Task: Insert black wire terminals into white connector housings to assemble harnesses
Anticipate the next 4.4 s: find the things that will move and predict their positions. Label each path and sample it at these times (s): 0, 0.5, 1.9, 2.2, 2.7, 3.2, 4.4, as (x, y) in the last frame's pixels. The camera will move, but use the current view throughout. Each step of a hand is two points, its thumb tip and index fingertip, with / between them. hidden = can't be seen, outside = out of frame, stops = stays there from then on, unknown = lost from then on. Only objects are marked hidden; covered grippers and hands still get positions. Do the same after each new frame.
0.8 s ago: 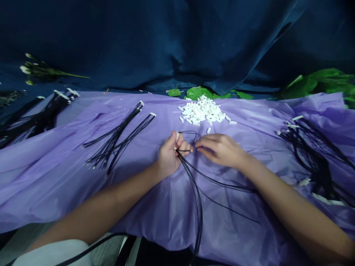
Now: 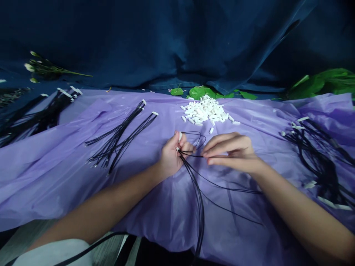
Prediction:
left hand: (177, 131)/(181, 147) (178, 130)/(181, 146) (180, 131)/(184, 147) (181, 131)/(183, 147) (183, 132)/(184, 149) (185, 133)/(185, 150) (185, 135)/(188, 153)
right hand: (208, 166)/(204, 160) (208, 177)/(210, 185) (198, 156)/(194, 154) (223, 148)/(211, 144) (272, 93)/(257, 96) (270, 97)/(271, 103) (201, 145)/(201, 146)

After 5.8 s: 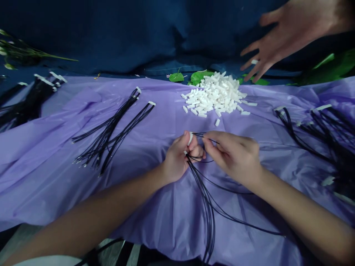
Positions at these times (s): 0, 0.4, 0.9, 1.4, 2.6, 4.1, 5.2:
left hand: (188, 129)/(191, 151) (189, 129)/(192, 151) (192, 131)/(193, 152) (194, 132)/(193, 152) (184, 124)/(185, 143) (188, 127)/(188, 145) (191, 128)/(189, 146)
right hand: (208, 143)/(206, 140) (207, 142)/(206, 140) (206, 143)/(205, 142) (205, 144)/(205, 144) (199, 174)/(191, 176) (198, 166)/(200, 168) (284, 85)/(255, 92)

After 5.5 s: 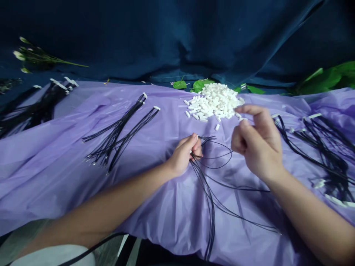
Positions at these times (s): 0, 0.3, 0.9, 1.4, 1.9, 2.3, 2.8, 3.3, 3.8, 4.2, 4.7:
left hand: (196, 133)/(194, 149) (197, 133)/(196, 150) (196, 133)/(196, 150) (196, 133)/(196, 150) (195, 133)/(196, 150) (196, 133)/(196, 150) (196, 135)/(196, 152) (198, 136)/(197, 153) (202, 137)/(197, 153) (194, 130)/(193, 150) (189, 128)/(189, 147)
right hand: (241, 121)/(235, 115) (217, 142)/(217, 148) (213, 142)/(211, 140) (212, 142)/(211, 140) (212, 142)/(212, 141) (211, 144)/(211, 142) (208, 145)/(210, 143) (209, 145)/(209, 144) (210, 146)/(208, 145) (210, 142)/(210, 136) (214, 141)/(208, 139)

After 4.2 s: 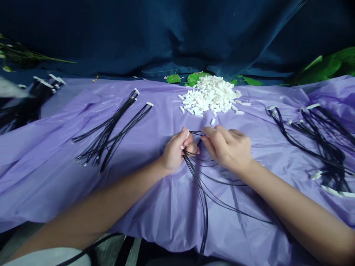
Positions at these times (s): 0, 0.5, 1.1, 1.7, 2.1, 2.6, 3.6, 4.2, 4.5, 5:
black wire harness with white connectors: (192, 163) (190, 163) (190, 162) (189, 161) (187, 161) (188, 162) (190, 164) (191, 170) stops
left hand: (186, 126)/(187, 147) (182, 124)/(182, 144) (183, 124)/(182, 143) (177, 123)/(180, 141) (176, 123)/(178, 140) (177, 124)/(180, 141) (182, 125)/(185, 146) (185, 130)/(189, 152) stops
right hand: (204, 138)/(204, 131) (209, 137)/(203, 135) (202, 138)/(199, 132) (202, 138)/(196, 132) (195, 162)/(189, 164) (207, 154)/(204, 154) (201, 137)/(200, 137) (198, 142)/(199, 142) stops

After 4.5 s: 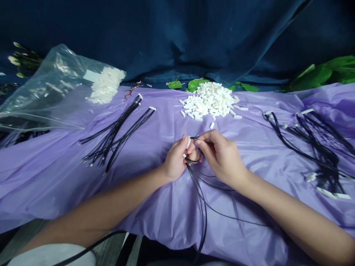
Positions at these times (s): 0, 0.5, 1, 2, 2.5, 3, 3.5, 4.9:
left hand: (186, 133)/(190, 154) (186, 132)/(190, 154) (188, 133)/(191, 153) (192, 136)/(190, 156) (183, 129)/(184, 146) (186, 128)/(185, 147) (189, 131)/(187, 149) (186, 133)/(187, 152)
right hand: (199, 143)/(199, 144) (199, 143)/(199, 144) (202, 143)/(200, 145) (201, 145)/(199, 146) (198, 162)/(196, 164) (220, 138)/(217, 137) (273, 90)/(258, 90) (204, 141)/(206, 140)

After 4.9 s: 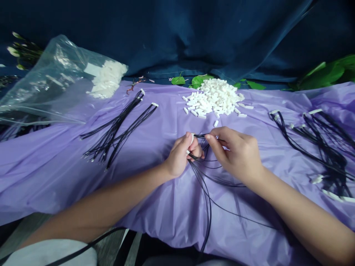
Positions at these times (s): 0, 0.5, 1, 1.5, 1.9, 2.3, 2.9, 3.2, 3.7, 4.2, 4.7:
left hand: (190, 130)/(191, 150) (189, 131)/(192, 150) (190, 132)/(192, 151) (192, 131)/(194, 150) (194, 131)/(195, 151) (194, 131)/(194, 151) (194, 130)/(194, 150) (190, 125)/(190, 144) (191, 125)/(190, 143) (188, 124)/(188, 142) (187, 127)/(187, 146)
right hand: (209, 139)/(211, 138) (204, 144)/(211, 145) (203, 143)/(208, 139) (205, 141)/(206, 137) (204, 139)/(206, 136) (203, 139)/(206, 137) (202, 140)/(204, 137) (214, 130)/(215, 126) (230, 124)/(212, 106) (229, 124)/(212, 119) (214, 157)/(213, 141)

